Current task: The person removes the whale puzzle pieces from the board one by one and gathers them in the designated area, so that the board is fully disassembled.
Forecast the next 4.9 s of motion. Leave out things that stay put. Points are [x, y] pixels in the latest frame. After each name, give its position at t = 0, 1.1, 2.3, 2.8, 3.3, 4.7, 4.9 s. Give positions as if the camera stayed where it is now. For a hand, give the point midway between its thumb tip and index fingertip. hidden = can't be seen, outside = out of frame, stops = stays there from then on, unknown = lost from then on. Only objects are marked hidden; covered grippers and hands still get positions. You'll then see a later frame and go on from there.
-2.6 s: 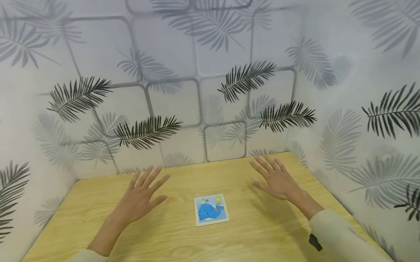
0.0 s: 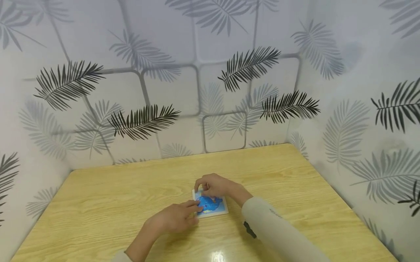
left hand: [203, 208] [200, 197] [199, 204] stops

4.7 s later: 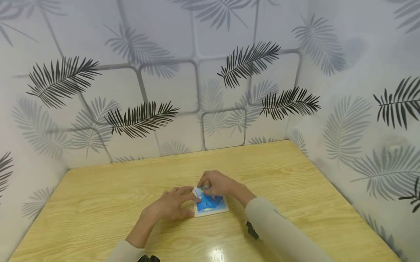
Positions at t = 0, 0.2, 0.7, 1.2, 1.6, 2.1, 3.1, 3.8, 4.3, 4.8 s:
light blue sky corner puzzle piece: [198, 192] [198, 191] [199, 189] [215, 181] [231, 182] [237, 187] hidden hidden hidden [239, 187]
puzzle piece with pink spout: hidden hidden hidden [209, 191] [209, 191] [209, 191] [209, 191] [208, 189] [209, 190] [216, 183]
right hand: [203, 186] [202, 186] [204, 183] [218, 177] [232, 177] [238, 181] [214, 181] [207, 188] [207, 187] [218, 178]

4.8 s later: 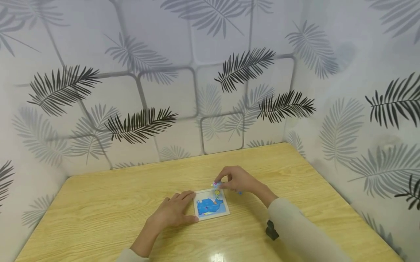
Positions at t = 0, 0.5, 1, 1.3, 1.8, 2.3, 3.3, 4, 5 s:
puzzle piece with pink spout: [216, 186] [231, 182] [244, 181] [247, 183] [251, 185] stops
puzzle piece with yellow sun: [217, 194] [217, 194] [217, 194] [217, 194] [217, 194] [217, 194] [218, 193] [220, 191] [257, 181]
right hand: [218, 181] [231, 179] [243, 178] [247, 179] [250, 182] [243, 175] [215, 192] [219, 187] [257, 177]

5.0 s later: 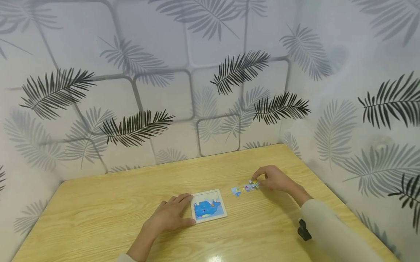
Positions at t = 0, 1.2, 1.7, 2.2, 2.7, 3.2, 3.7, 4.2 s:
right hand: [253, 178] [241, 177] [218, 179] [205, 191] [198, 201] [197, 202] [197, 202] [199, 198]

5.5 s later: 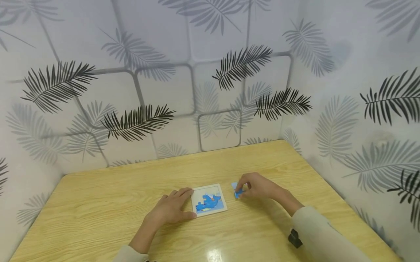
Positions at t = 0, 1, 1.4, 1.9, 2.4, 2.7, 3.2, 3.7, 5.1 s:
blue whale body puzzle piece: [209, 199] [209, 199] [207, 198] [208, 197] [216, 189] [230, 186] [251, 190] [256, 192] [255, 191]
right hand: [237, 190] [208, 194] [206, 194] [207, 193] [216, 184] [228, 182] [249, 185] [252, 186] [215, 193]

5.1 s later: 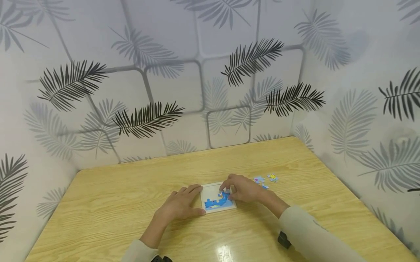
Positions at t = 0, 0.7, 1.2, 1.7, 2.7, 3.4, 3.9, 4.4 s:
blue whale tail puzzle piece: [225, 194] [240, 184] [262, 182] [278, 187] hidden [280, 188] stops
right hand: [224, 190] [238, 180] [258, 179] [275, 183] [245, 182] [212, 197] stops

